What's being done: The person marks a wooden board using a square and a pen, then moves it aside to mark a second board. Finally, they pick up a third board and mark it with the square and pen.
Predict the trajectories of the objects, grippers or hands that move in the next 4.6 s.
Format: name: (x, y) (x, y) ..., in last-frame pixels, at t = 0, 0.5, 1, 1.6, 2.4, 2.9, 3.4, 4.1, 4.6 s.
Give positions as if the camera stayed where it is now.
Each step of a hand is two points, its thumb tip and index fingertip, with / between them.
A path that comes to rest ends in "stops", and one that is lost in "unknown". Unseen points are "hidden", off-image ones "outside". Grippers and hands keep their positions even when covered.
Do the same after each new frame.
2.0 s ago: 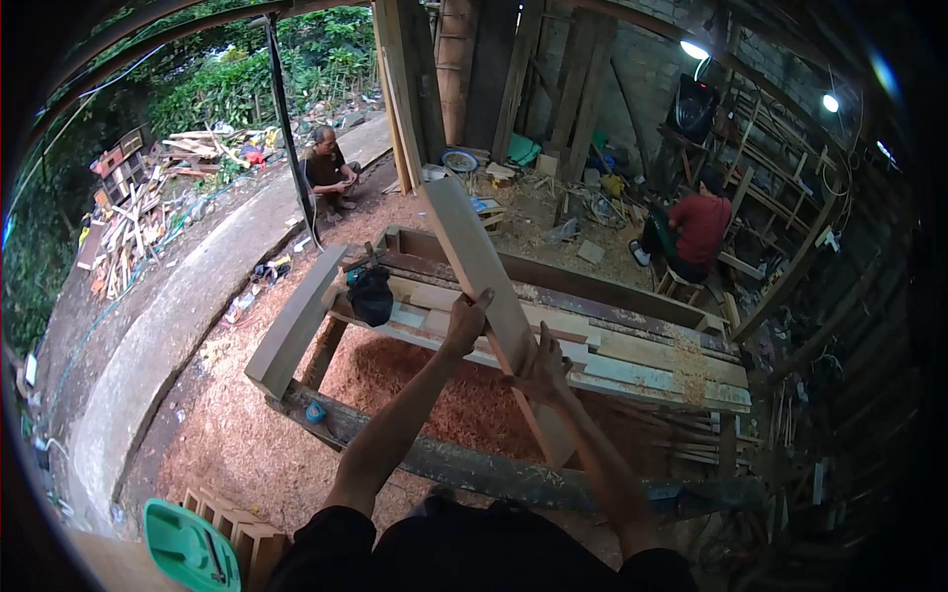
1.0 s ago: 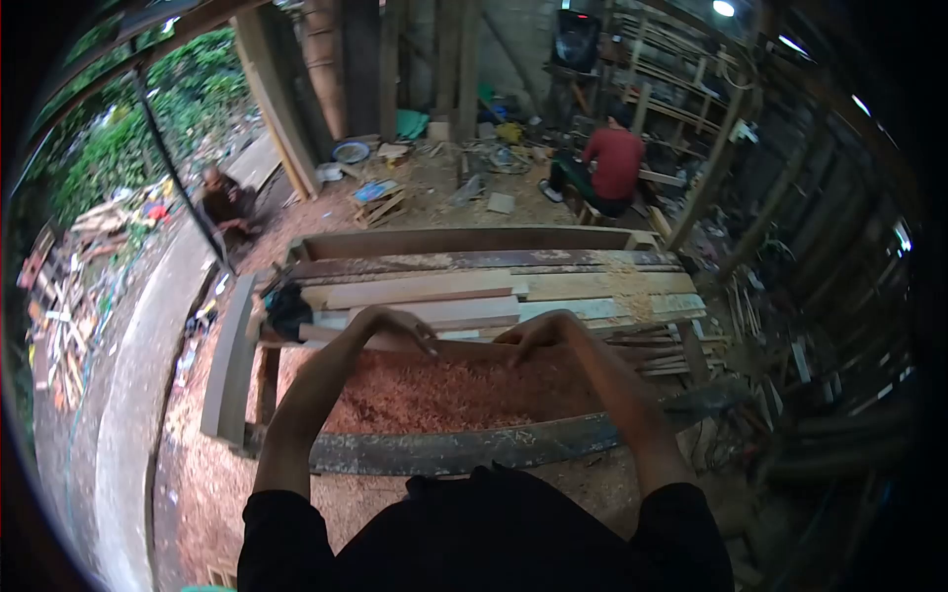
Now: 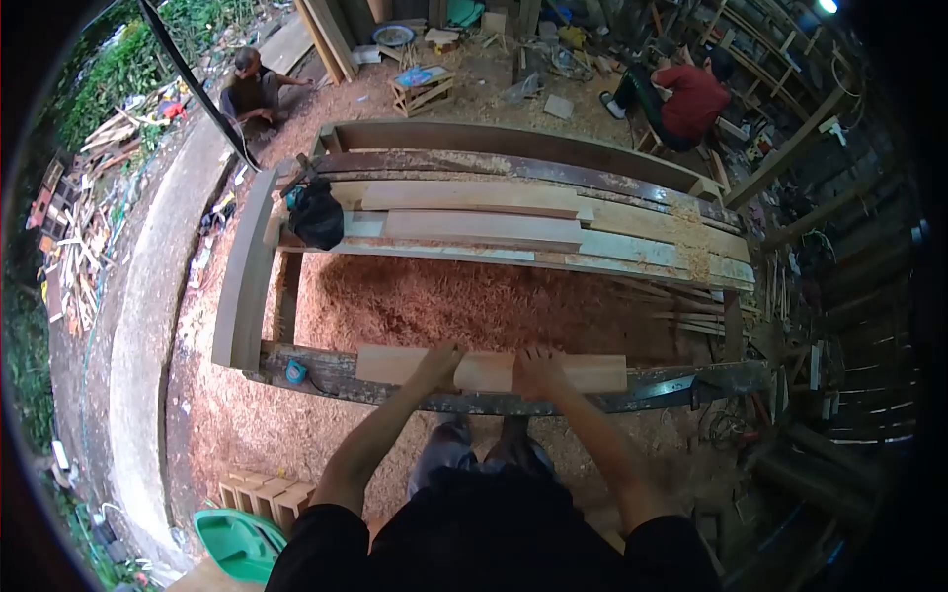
light wooden board: (492, 371) (484, 394) stops
metal try square: (674, 386) (674, 386) (674, 386) (674, 386) (674, 386) (674, 386) (674, 389) (689, 412) (635, 480)
black pen: hidden hidden hidden (710, 385) (710, 385) (710, 385) (705, 383) (714, 394) (688, 458)
left hand: (458, 391)/(465, 348) (457, 406)/(466, 378) (457, 407)/(464, 384) (463, 413)/(456, 414) (649, 410)/(643, 406) (684, 388)/(676, 383) (701, 391)/(689, 379) (698, 431)/(692, 426) (630, 517)/(618, 502)
right hand: (524, 399)/(522, 354) (509, 399)/(509, 383) (523, 406)/(510, 388) (583, 456)/(586, 451) (701, 453)/(700, 451) (730, 403)/(729, 398) (715, 390)/(714, 381) (718, 403)/(714, 398) (692, 472)/(695, 454)

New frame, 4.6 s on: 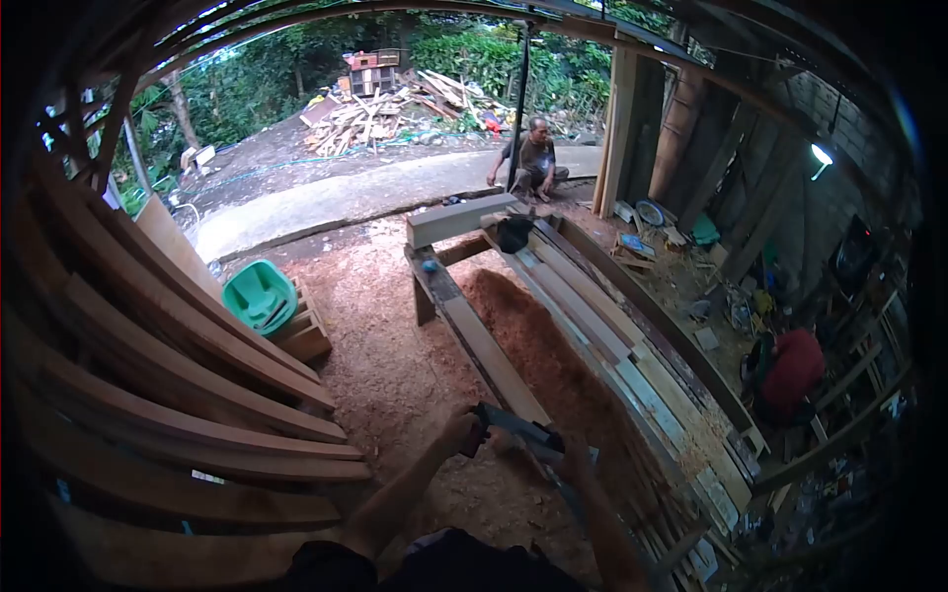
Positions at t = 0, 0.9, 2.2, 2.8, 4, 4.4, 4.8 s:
metal try square: (507, 423) (473, 351) (497, 374) (498, 368) (500, 371) (508, 385) (509, 386)
black pen: (551, 432) (507, 336) (511, 377) (508, 377) (514, 377) (521, 390) (520, 391)
left hand: (478, 423)/(485, 408) (448, 342)/(458, 345) (482, 384)/(481, 388) (487, 378)/(486, 381) (488, 380)/(488, 384) (497, 396)/(498, 401) (499, 399)/(503, 405)
right hand: (543, 449)/(558, 432) (514, 350)/(513, 331) (509, 372)/(505, 364) (507, 366)/(506, 359) (512, 369)/(507, 361) (519, 382)/(515, 376) (518, 384)/(515, 376)

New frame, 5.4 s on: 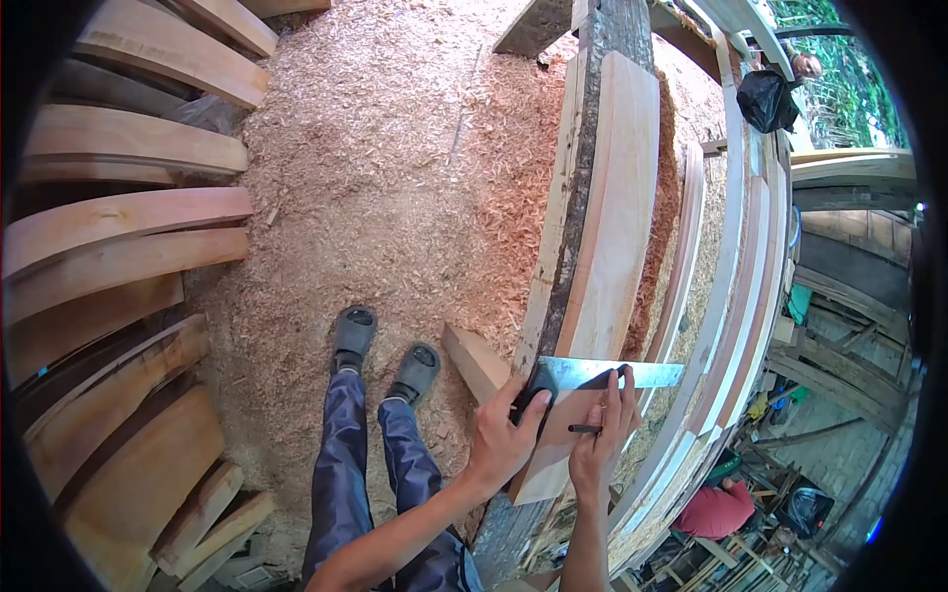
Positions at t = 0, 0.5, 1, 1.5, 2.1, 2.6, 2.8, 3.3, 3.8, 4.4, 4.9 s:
metal try square: (587, 374) (578, 382) (633, 473) (699, 375) (746, 307) (640, 302) (620, 241) (621, 225) (610, 288) stops
black pen: (585, 429) (582, 420) hidden hidden (634, 358) (551, 275) (549, 190) (563, 148) (526, 235) (535, 272) (530, 264)
left hand: (545, 394)/(534, 386) (523, 384)/(519, 372) (579, 509)/(560, 395) (682, 304)/(688, 289) (731, 279)/(700, 271) (659, 265)/(669, 264) (649, 247)/(638, 238) (651, 234)/(647, 235) (643, 298)/(647, 301) stops
right hand: (603, 405)/(615, 374) (589, 411)/(617, 369) (623, 529)/(666, 483) (691, 487)/(689, 458) (660, 318)/(623, 314) (606, 263)/(581, 243) (586, 195)/(570, 186) (589, 188)/(575, 192) (568, 257)/(562, 261) (583, 277)/(580, 262) (580, 274)/(576, 266)

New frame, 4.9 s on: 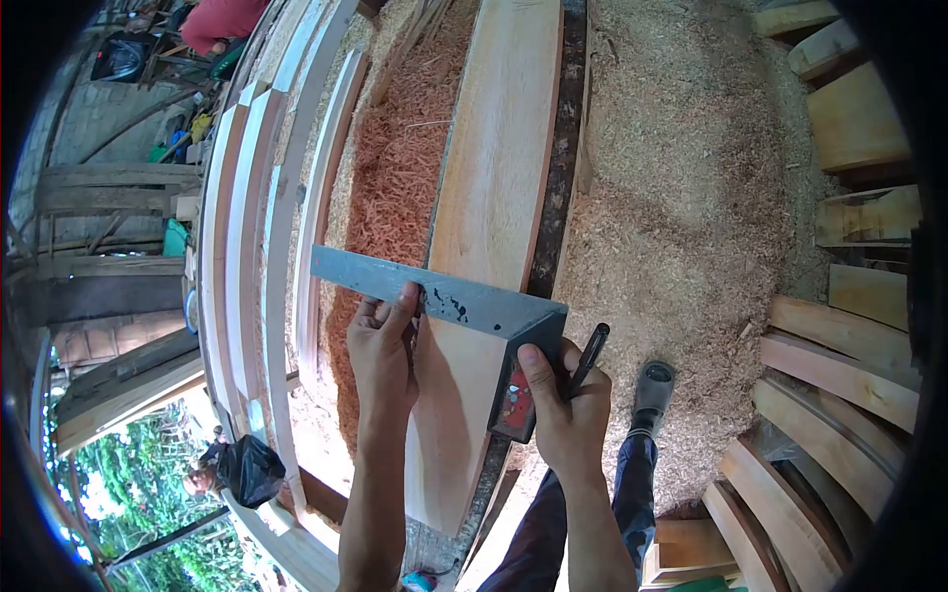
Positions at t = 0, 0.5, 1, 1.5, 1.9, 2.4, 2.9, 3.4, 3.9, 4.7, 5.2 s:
metal try square: (462, 303) (456, 299) (461, 298) (465, 307) (464, 306) (467, 304) (451, 298) (422, 299) (398, 294) stops
black pen: (587, 360) (588, 357) (583, 360) (566, 408) (557, 412) (562, 406) (678, 405) (657, 380) (681, 245) (475, 223) (443, 244)
left hand: (408, 288)/(403, 282) (407, 282)/(403, 283) (485, 314)/(406, 274) (500, 319)/(417, 281) (501, 317)/(417, 273) (501, 315)/(418, 269) (493, 318)/(410, 274) (486, 317)/(414, 280) (470, 317)/(403, 279) (458, 314)/(404, 281) (460, 313)/(405, 278)
right hand: (524, 351)/(518, 346) (528, 346)/(523, 354) (529, 350)/(524, 356) (515, 373)/(526, 384) (518, 374)/(519, 373) (518, 365)/(529, 381) (646, 355)/(600, 339) (575, 379)/(580, 361) (611, 321)/(618, 333) (434, 260)/(440, 257) (406, 269)/(403, 263)

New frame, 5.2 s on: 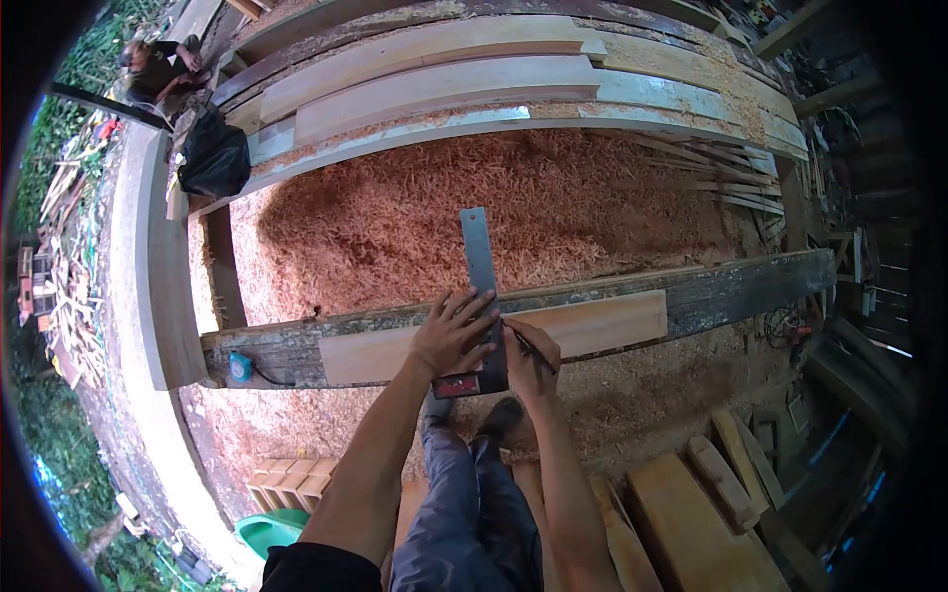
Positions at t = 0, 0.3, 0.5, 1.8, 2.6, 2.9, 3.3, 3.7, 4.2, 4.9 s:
metal try square: (486, 311) (485, 309) (486, 310) (488, 319) (499, 341) (498, 345) (460, 347) (468, 347) (472, 348) (477, 348)
black pen: (529, 348) (534, 392) (532, 386) (504, 425) (488, 426) (484, 424) (450, 426) (454, 426) stops
right hand: (510, 330)/(510, 321) (513, 367)/(514, 358) (512, 362)/(513, 354) (501, 386)/(509, 379) (502, 390)/(506, 384) (500, 389)/(506, 384) (463, 391)/(471, 387) (464, 392)/(479, 390) (468, 391)/(483, 389) (470, 388)/(488, 387)

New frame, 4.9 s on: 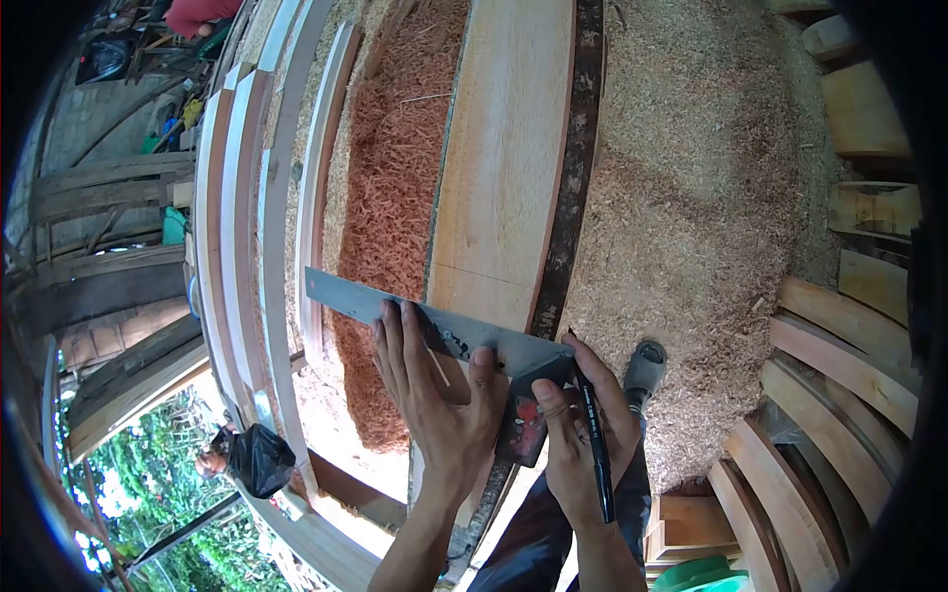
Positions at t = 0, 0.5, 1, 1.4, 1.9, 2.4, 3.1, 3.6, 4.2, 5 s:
metal try square: (462, 336) (462, 333) (463, 332) (463, 333) (438, 328) (411, 322) (445, 341) (460, 332) (457, 332) (450, 328)
black pen: (595, 441) (601, 440) (597, 440) (595, 439) (698, 380) (500, 322) (586, 423) (591, 424) (593, 423) (603, 410)
right hand: (537, 386)/(569, 342) (535, 389)/(567, 346) (520, 407)/(569, 346) (525, 404)/(570, 349) (653, 346)/(636, 319) (442, 314)/(443, 294) (539, 392)/(566, 352) (540, 383)/(567, 348) stops

